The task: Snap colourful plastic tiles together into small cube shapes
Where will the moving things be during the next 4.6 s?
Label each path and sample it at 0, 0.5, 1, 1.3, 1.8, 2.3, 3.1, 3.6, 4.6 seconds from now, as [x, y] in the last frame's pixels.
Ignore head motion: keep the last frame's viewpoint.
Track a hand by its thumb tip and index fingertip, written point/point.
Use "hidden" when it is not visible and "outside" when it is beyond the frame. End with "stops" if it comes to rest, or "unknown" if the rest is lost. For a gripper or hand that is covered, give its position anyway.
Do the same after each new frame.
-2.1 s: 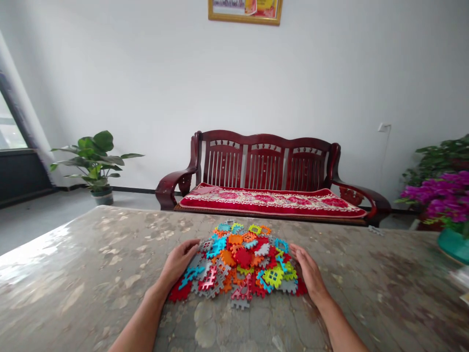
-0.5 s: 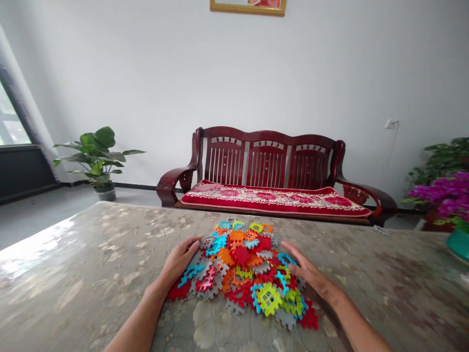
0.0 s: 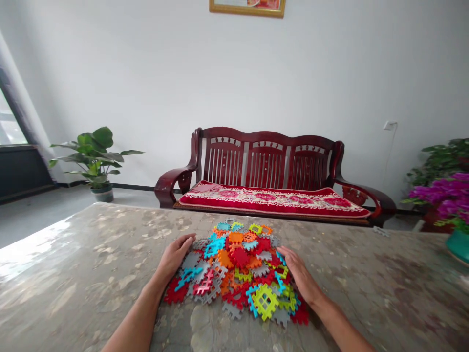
blue open-frame tile: [281, 258] [286, 256] [299, 249] [300, 249] [303, 246] [300, 241] stops
blue open-frame tile: [280, 283] [280, 283] [280, 283] [280, 283] [280, 283] [280, 283] [280, 283] [280, 283] [308, 257]
right hand: [285, 256]/[277, 249] [288, 262]/[280, 251] [309, 243]/[308, 233] [302, 249]/[306, 240] [303, 249]/[304, 235] [298, 243]/[303, 234] [293, 253]/[294, 252] [282, 294]/[279, 275] [313, 259]/[312, 245]

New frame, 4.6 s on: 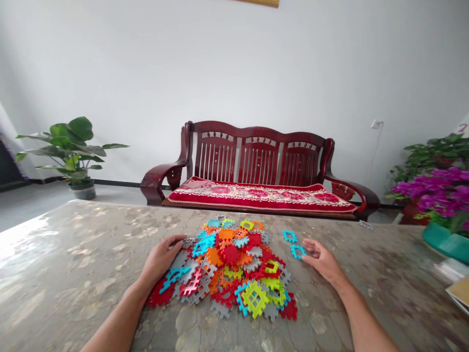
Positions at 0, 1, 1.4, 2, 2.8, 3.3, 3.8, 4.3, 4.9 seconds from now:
blue open-frame tile: [298, 252] [298, 272] [298, 270] [297, 259] [293, 238] stops
right hand: [303, 255]/[302, 241] [302, 259]/[298, 246] [308, 283]/[294, 255] [302, 265]/[295, 251] [296, 245]/[297, 231] [291, 239]/[290, 222] [291, 242]/[283, 224] [295, 241]/[295, 227] [287, 294]/[291, 292]

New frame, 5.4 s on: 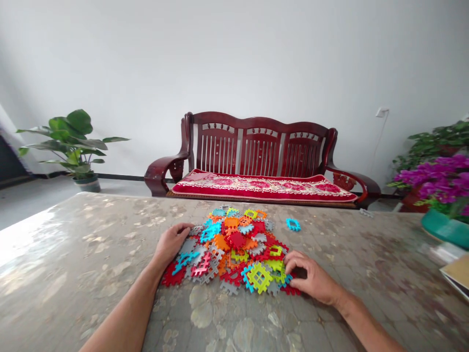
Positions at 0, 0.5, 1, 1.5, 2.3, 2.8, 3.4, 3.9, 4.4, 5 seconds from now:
blue window tile: [287, 279] [280, 263] [300, 244] [300, 243] [303, 234] [294, 222] stops
right hand: [291, 282]/[289, 279] [289, 257]/[287, 258] [311, 241]/[309, 239] [304, 250]/[300, 233] [300, 238]/[304, 224] [291, 222]/[298, 211] [288, 225]/[299, 212] [290, 226]/[300, 213] [283, 235]/[283, 231] [251, 286]/[249, 270]

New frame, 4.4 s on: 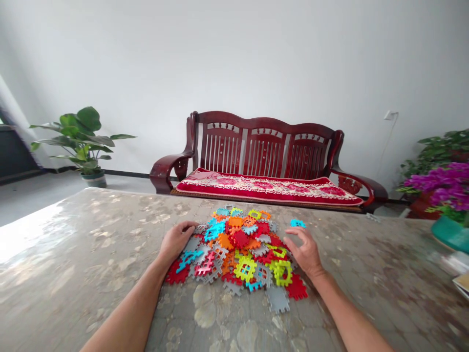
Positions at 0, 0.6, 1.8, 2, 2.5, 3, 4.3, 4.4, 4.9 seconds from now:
blue cut-out tile: [254, 284] [254, 281] [292, 239] [292, 238] [294, 241] [294, 242] [298, 225] stops
right hand: [288, 237]/[288, 233] [256, 287]/[254, 271] [289, 240]/[288, 239] [291, 241]/[287, 240] [298, 247]/[294, 236] [297, 247]/[294, 231] [301, 228]/[304, 212] [300, 230]/[304, 212] [296, 230]/[302, 214]

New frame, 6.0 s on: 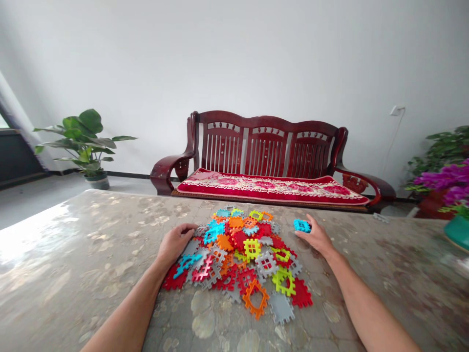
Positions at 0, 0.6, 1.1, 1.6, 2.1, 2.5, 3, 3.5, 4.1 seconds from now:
solid blue tile: [216, 228] [216, 228] [216, 228] [220, 226] [253, 231] [254, 230] [254, 229] [297, 237] [304, 241]
left hand: [193, 231]/[196, 229] [198, 231]/[201, 228] [208, 238]/[212, 223] [213, 231]/[219, 223] [241, 231]/[252, 225] [197, 225]/[205, 218] [183, 233]/[186, 227] stops
right hand: [297, 231]/[305, 215] [309, 227]/[314, 216] [293, 236]/[291, 224] [289, 240]/[282, 231] [291, 240]/[282, 236] [280, 234]/[274, 226] [262, 232]/[257, 224] [306, 239]/[298, 231] [316, 245]/[308, 238]

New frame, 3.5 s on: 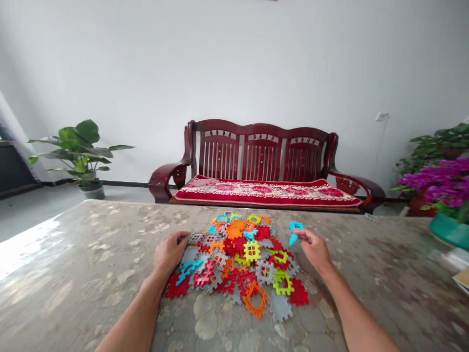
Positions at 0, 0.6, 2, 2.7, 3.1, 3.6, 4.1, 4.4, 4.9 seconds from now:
solid blue tile: [294, 239] [300, 243] [284, 230] stops
blue open-frame tile: [251, 235] [251, 235] [251, 235] [251, 235] [251, 235] [252, 233] [299, 242] stops
right hand: [302, 241]/[295, 233] [312, 246]/[304, 240] [295, 246]/[284, 240] [295, 244]/[284, 240] [269, 236]/[264, 234] [257, 232]/[252, 226] [303, 234]/[297, 231] [300, 243]/[303, 240] [300, 247]/[302, 238]

